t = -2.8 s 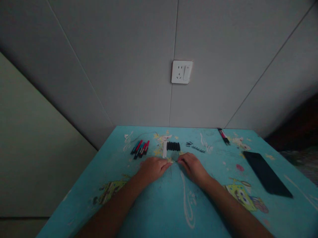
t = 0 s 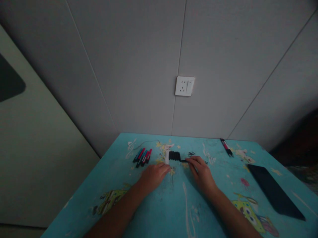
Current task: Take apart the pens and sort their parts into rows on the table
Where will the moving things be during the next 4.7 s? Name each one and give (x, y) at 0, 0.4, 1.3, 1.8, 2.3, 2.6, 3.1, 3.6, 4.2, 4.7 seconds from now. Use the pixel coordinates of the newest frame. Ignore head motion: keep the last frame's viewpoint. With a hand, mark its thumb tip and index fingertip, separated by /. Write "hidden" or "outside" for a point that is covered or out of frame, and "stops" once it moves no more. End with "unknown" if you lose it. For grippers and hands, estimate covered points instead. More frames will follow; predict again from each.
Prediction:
blue pen barrel: hidden (172, 168) hidden hidden hidden hidden (171, 163) (169, 162) (172, 160) (171, 162)
black pen grip: (184, 161) (179, 167) (173, 171) (173, 172) (176, 170) (178, 171) (178, 168) (176, 169) (182, 164) (180, 167)
left hand: (169, 170)/(170, 170) (169, 170)/(170, 171) (172, 176)/(171, 175) (172, 176)/(174, 171) (168, 173)/(175, 167) (169, 173)/(176, 168) (164, 161)/(165, 155) (162, 158)/(160, 152) (162, 158)/(161, 156) (162, 158)/(162, 155)
right hand: (190, 164)/(185, 158) (186, 170)/(179, 164) (180, 174)/(175, 171) (180, 175)/(174, 172) (182, 171)/(177, 170) (182, 171)/(179, 172) (181, 171)/(178, 172) (178, 170)/(175, 176) (183, 168)/(183, 161) (185, 166)/(182, 174)

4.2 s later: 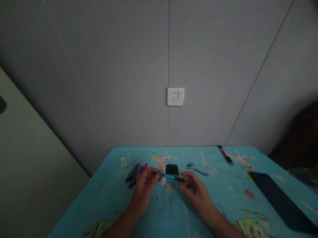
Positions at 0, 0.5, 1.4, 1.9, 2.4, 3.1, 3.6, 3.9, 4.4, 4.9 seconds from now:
blue pen barrel: (169, 177) (168, 179) (166, 174) (164, 170) (165, 172) (173, 177) (173, 177) (171, 176) (167, 183) (166, 177)
black pen grip: (180, 180) (179, 184) (176, 176) (174, 173) (175, 172) (184, 177) (184, 178) (182, 178) (177, 192) (176, 181)
small pen tip cone: hidden hidden hidden hidden (205, 175) (191, 177) (191, 178) (188, 179) (181, 195) (181, 183)
left hand: (158, 175)/(157, 172) (158, 175)/(158, 171) (157, 174)/(156, 168) (155, 173)/(153, 168) (156, 174)/(154, 169) (163, 180)/(161, 175) (163, 179)/(161, 175) (160, 177)/(159, 172) (158, 177)/(155, 172) (155, 174)/(151, 172)
right hand: (182, 185)/(181, 175) (183, 183)/(181, 191) (204, 170)/(203, 173) (211, 175)/(210, 174) (208, 177)/(207, 177) (193, 179)/(190, 176) (193, 179)/(190, 176) (190, 181)/(187, 178) (182, 193)/(178, 191) (184, 189)/(181, 186)

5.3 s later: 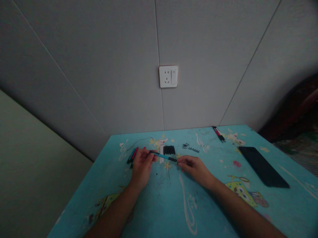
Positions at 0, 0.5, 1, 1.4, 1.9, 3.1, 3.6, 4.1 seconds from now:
blue pen barrel: (163, 157) (164, 156) (165, 156) (166, 156) (164, 157) (166, 159) (164, 159) (163, 167)
black pen grip: (173, 159) (173, 158) (175, 159) (176, 159) (173, 160) (175, 163) (173, 163) (171, 174)
left hand: (153, 155)/(148, 153) (152, 155)/(148, 154) (154, 156)/(150, 156) (156, 156)/(153, 152) (153, 155)/(151, 150) (155, 157)/(155, 152) (155, 155)/(156, 152) (154, 160)/(157, 158)
right hand: (180, 164)/(178, 162) (181, 162)/(178, 160) (181, 162)/(179, 159) (183, 159)/(179, 162) (179, 165)/(177, 162) (180, 166)/(182, 175) (178, 167)/(176, 167) (176, 177)/(176, 188)

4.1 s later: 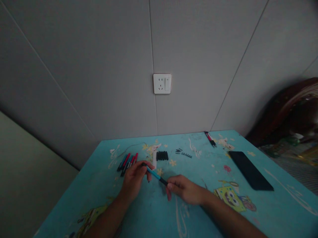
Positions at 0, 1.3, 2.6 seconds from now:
blue pen barrel: (155, 175) (162, 162) (205, 136)
black pen grip: (163, 182) (171, 161) (209, 143)
left hand: (146, 167)/(149, 165) (150, 163)/(152, 156) (153, 166)/(153, 168)
right hand: (168, 184)/(168, 197) (177, 164)/(173, 163) (209, 145)/(209, 147)

